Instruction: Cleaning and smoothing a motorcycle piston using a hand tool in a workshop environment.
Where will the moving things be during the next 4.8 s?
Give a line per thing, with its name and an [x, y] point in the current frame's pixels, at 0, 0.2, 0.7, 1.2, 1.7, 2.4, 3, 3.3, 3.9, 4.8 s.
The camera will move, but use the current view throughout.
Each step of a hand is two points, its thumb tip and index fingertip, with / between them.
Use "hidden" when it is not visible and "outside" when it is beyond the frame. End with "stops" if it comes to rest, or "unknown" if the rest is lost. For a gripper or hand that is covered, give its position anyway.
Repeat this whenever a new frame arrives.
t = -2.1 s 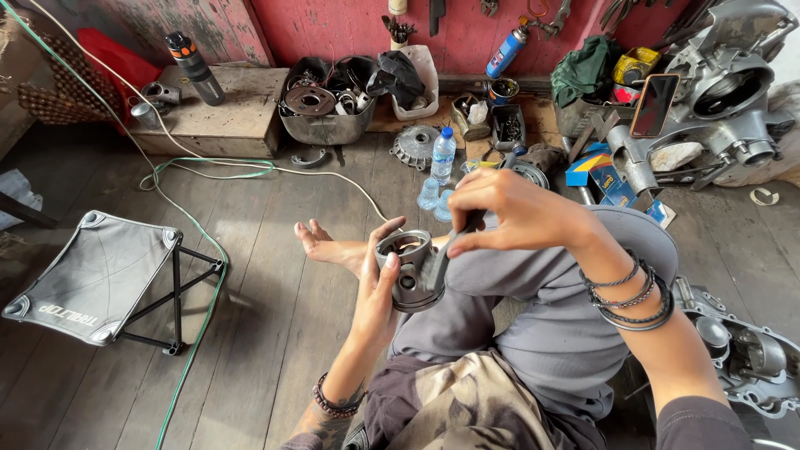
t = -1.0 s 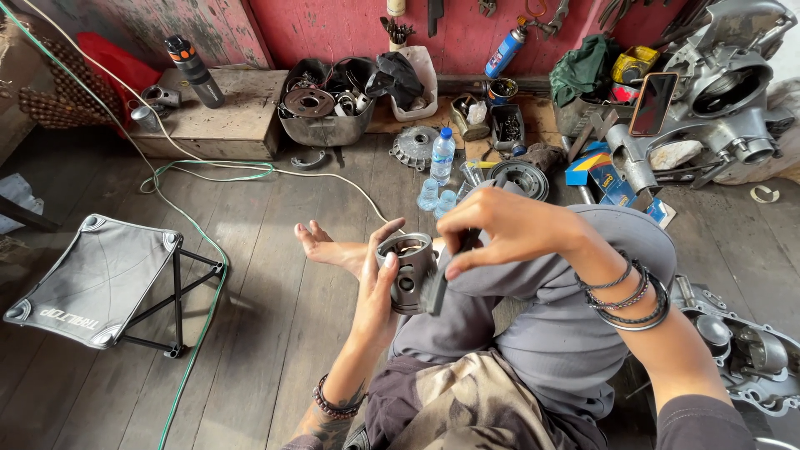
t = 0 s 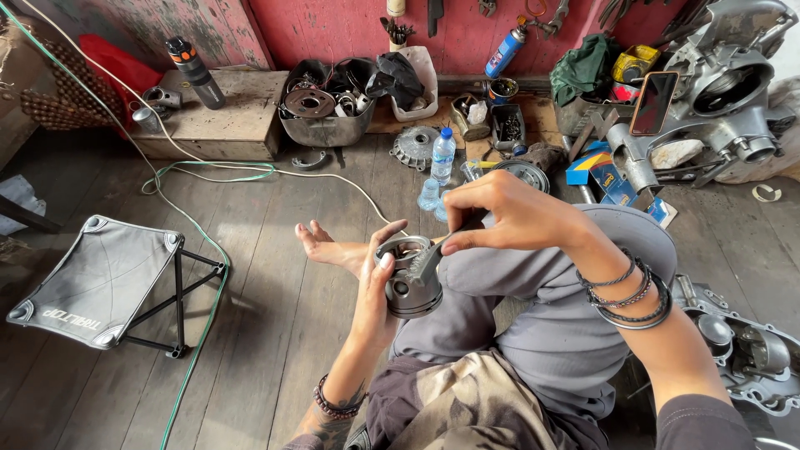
grey metal piston: [409, 276] [408, 277] [405, 277] [406, 268] [371, 254] [430, 270] [408, 260] [405, 252] stops
small black-handled brush: [444, 245] [446, 274] [443, 227] [441, 230] [405, 269] [462, 235] [441, 212] [436, 235] [444, 230] [445, 250]
left hand: [384, 256]/[399, 223] [388, 256]/[402, 224] [377, 257]/[398, 231] [408, 275]/[382, 219] [335, 254]/[339, 221] [404, 271]/[411, 247] [377, 250]/[419, 235] [376, 247]/[407, 229] [388, 253]/[382, 225] [392, 254]/[381, 224]
right hand: [446, 251]/[465, 236] [446, 288]/[462, 264] [443, 237]/[462, 225] [432, 277]/[441, 227] [395, 297]/[382, 228] [437, 272]/[423, 229] [441, 224]/[438, 195] [431, 242]/[445, 227] [439, 237]/[463, 219] [440, 264]/[459, 237]

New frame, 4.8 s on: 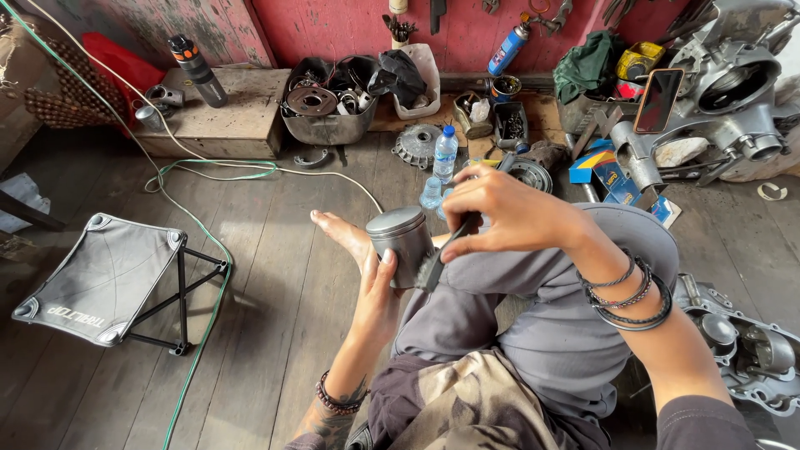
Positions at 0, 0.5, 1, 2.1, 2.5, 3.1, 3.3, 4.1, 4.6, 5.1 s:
grey metal piston: [404, 246] [402, 249] [401, 264] [398, 273] [402, 283] [398, 280] [400, 281] [399, 273] [391, 261] [395, 266]
small black-handled brush: [448, 249] [451, 225] [452, 257] [448, 267] [449, 281] [448, 256] [447, 268] [443, 265] [439, 241] [437, 272]
left hand: [394, 252]/[383, 222] [392, 250]/[384, 224] [408, 269]/[387, 230] [379, 268]/[395, 232] [373, 274]/[412, 249] [360, 257]/[410, 244] [365, 264]/[414, 246] [368, 266]/[397, 238] [368, 263]/[372, 231] [375, 261]/[384, 232]
right hand: [442, 262]/[462, 235] [446, 236]/[468, 213] [449, 274]/[461, 243] [443, 281]/[458, 248] [445, 296]/[457, 258] [443, 267]/[463, 236] [445, 283]/[461, 247] [441, 278]/[458, 246] [431, 256]/[457, 230] [433, 284]/[449, 251]

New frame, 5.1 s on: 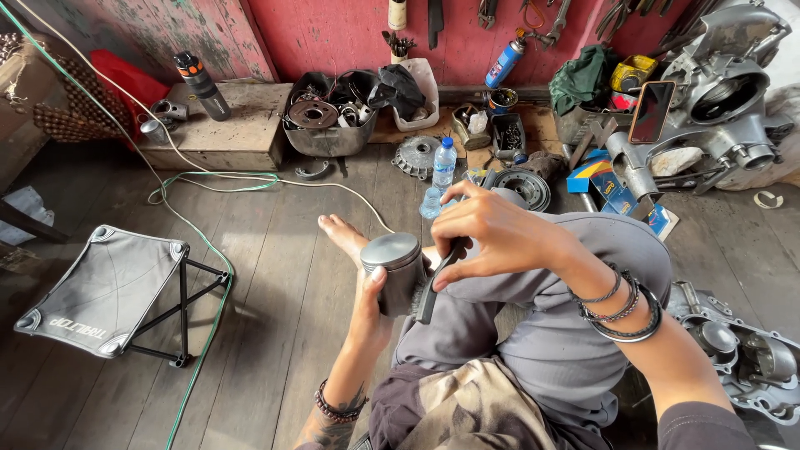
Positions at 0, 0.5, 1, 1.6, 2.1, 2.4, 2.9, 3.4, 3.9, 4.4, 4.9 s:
grey metal piston: [396, 273] [392, 255] [388, 254] stops
small black-handled brush: [438, 278] [439, 237] [436, 259] [440, 256] [442, 245] [439, 246] [434, 256] [435, 244] [428, 262] [426, 256] [434, 241]
left hand: [377, 268]/[385, 239] [365, 261]/[373, 231] [386, 267]/[372, 234] [386, 265]/[374, 235] [366, 261]/[362, 234] [365, 263]/[362, 231] [375, 267]/[361, 235] [380, 267]/[363, 237] [389, 267]/[356, 234] [394, 269]/[360, 235] [393, 266]/[363, 235]
right hand: [433, 290]/[449, 257] [434, 246]/[461, 220] [430, 270]/[452, 239] [437, 270]/[455, 237] [438, 253]/[458, 225] [434, 255]/[454, 226] [431, 268]/[449, 238] [433, 250]/[456, 224] [424, 272]/[446, 240] [423, 264]/[445, 236] [428, 250]/[454, 222]

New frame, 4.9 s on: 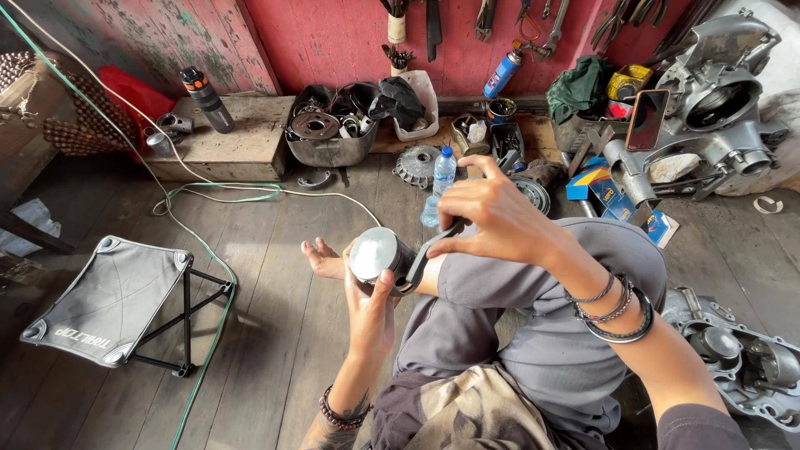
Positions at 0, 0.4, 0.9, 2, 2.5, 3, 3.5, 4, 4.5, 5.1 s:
grey metal piston: [382, 261] [384, 262] [385, 263] [391, 269] [393, 263] [398, 270] [388, 274] [391, 277] [394, 276] [398, 286]
small black-handled brush: [431, 247] [431, 254] [429, 260] [436, 261] [443, 246] [442, 279] [437, 256] [452, 241] [463, 299] [443, 331]
left hand: [392, 273]/[362, 243] [402, 276]/[365, 245] [402, 277]/[363, 246] [404, 282]/[378, 243] [395, 278]/[373, 243] [396, 285]/[382, 244] [395, 298]/[378, 246] [390, 307]/[380, 246] [399, 295]/[392, 240] [402, 306]/[400, 250]
right hand: [425, 256]/[450, 228] [425, 263]/[448, 236] [425, 270]/[448, 240] [434, 273]/[451, 239] [438, 253]/[463, 227] [436, 293]/[452, 258] [435, 269]/[457, 234] [453, 245]/[463, 218] [458, 305]/[457, 292] [437, 334]/[440, 330]

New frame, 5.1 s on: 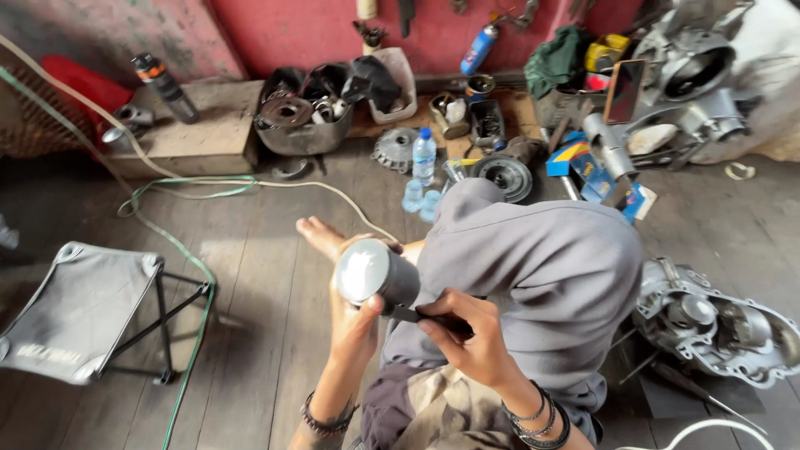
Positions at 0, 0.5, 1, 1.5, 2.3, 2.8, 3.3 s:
small black-handled brush: [426, 320] [439, 306] [436, 308] [419, 330] [441, 301] [427, 313] [420, 325]
left hand: [380, 299]/[377, 239] [355, 286]/[382, 245] [354, 298]/[381, 247] [342, 278]/[382, 229] [344, 281]/[396, 238] [330, 284]/[376, 237] [316, 279]/[366, 228]
right hand: [420, 324]/[423, 319] [432, 313]/[429, 301] [433, 317]/[435, 315] [422, 337]/[428, 333] [445, 314]/[447, 312] [433, 324]/[434, 323] [421, 334]/[426, 328]

